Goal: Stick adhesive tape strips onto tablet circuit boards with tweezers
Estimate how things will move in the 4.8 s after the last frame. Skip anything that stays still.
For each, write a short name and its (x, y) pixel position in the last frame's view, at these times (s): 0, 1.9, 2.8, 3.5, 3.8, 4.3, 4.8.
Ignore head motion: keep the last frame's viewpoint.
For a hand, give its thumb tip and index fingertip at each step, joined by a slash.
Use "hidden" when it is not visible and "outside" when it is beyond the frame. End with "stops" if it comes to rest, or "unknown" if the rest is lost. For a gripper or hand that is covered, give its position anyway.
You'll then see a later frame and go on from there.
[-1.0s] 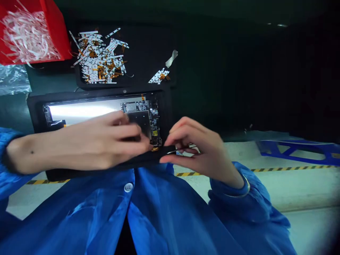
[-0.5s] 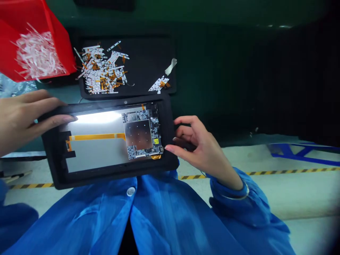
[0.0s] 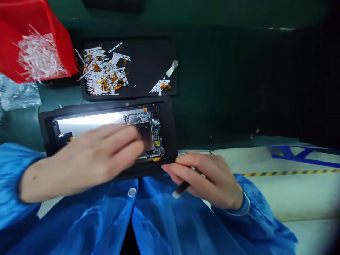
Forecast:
open tablet in black foam tray: (109, 135) (123, 148) (123, 148) hidden hidden hidden hidden
open tablet in black foam tray: hidden outside (93, 134) (110, 151) stops
metal tweezers: (185, 185) hidden hidden (132, 24) (129, 41) (128, 12) hidden
thin adhesive strip with orange tab: hidden hidden hidden hidden (112, 55) (105, 38) (111, 88)
left hand: (134, 152)/(136, 150) outside (7, 70)/(27, 68) (114, 63)/(115, 74) (109, 50)/(106, 55) (95, 50)/(101, 61) (83, 74)/(87, 90)

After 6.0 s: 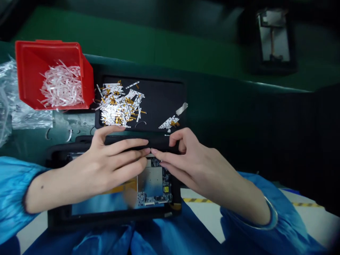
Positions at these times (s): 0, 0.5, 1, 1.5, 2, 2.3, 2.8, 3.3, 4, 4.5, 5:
open tablet in black foam tray: (116, 190) (116, 190) (116, 190) (116, 190) (116, 190) (116, 190) (116, 190) (117, 182) (113, 179) (112, 174) (112, 176)
metal tweezers: hidden (199, 135) (192, 134) (194, 134) (194, 134) (193, 134) (207, 135) (202, 178) (196, 227) (182, 229) (170, 232)
thin adhesive strip with orange tab: (149, 150) (153, 152) (157, 155) (156, 153) (156, 153) (157, 153) (157, 153) (158, 153) (157, 150) stops
left hand: (133, 164)/(146, 166) (145, 158)/(155, 163) (145, 169)/(154, 164) (135, 169)/(157, 161) (135, 167)/(156, 159) (136, 171)/(153, 163) (136, 169)/(156, 163) (135, 162)/(152, 156) (138, 162)/(150, 152) (169, 195)/(163, 198) (155, 192)/(150, 194)
right hand: (165, 158)/(154, 155) (187, 134)/(197, 137) (173, 142)/(191, 133) (171, 143)/(192, 135) (168, 146)/(190, 136) (168, 146)/(190, 137) (187, 140)/(205, 135) unknown

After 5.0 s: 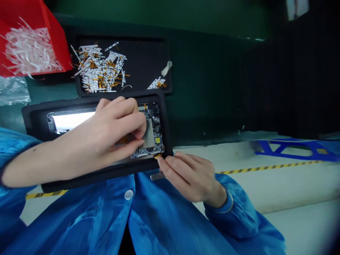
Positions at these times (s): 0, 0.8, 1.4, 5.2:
open tablet in black foam tray: (101, 139) (96, 139) (95, 135) hidden
metal tweezers: (162, 175) (162, 167) (158, 168) hidden
left hand: (141, 134)/(137, 139) (142, 141)/(139, 145) (129, 156)/(151, 152) (28, 81)/(33, 88)
right hand: (161, 164)/(158, 166) (160, 158)/(159, 162) (159, 157)/(158, 161) unknown

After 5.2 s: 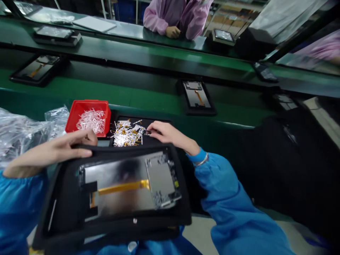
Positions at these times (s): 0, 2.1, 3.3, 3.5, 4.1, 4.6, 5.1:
open tablet in black foam tray: (116, 193) (129, 199) stops
metal tweezers: hidden (174, 158) (179, 143) (178, 143) (179, 142) (179, 142) (190, 143)

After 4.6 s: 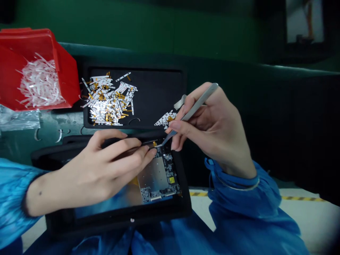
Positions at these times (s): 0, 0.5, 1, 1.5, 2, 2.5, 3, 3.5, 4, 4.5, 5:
open tablet in black foam tray: (118, 184) (118, 184) (115, 186) (112, 184) (111, 175) (107, 175) (106, 177) (102, 181) (103, 182) (100, 182) (98, 178)
metal tweezers: (189, 115) (213, 116) (243, 158) (229, 176) (224, 194) (205, 205) (197, 221) (196, 224) (173, 232) (169, 230) (166, 225)
thin adhesive strip with orange tab: (152, 143) (149, 141) (146, 139) (143, 137) stops
left hand: (133, 160)/(153, 151) (126, 162)/(154, 153) (122, 155)/(148, 146) (134, 183)/(141, 176) (158, 197)/(152, 187) (157, 191)/(169, 181) (162, 199)/(163, 195) (163, 199)/(163, 187) (155, 192)/(154, 189) (134, 188)/(137, 189) (124, 198)/(133, 195)
right hand: (161, 126)/(190, 114) (188, 117)/(212, 114) (234, 138)/(218, 163) (196, 173)/(197, 175) (196, 185)/(195, 187) (185, 197)/(182, 197) (179, 210)/(179, 210) (170, 203)/(171, 210) (170, 216)/(160, 207) (167, 218)/(159, 209) (164, 214)/(161, 210)

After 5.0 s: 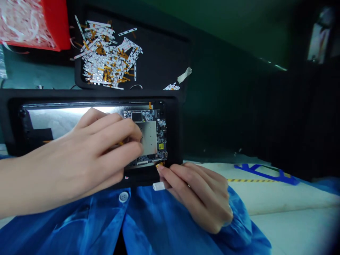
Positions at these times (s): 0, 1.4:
left hand: (127, 156)/(135, 156) (111, 160)/(136, 150)

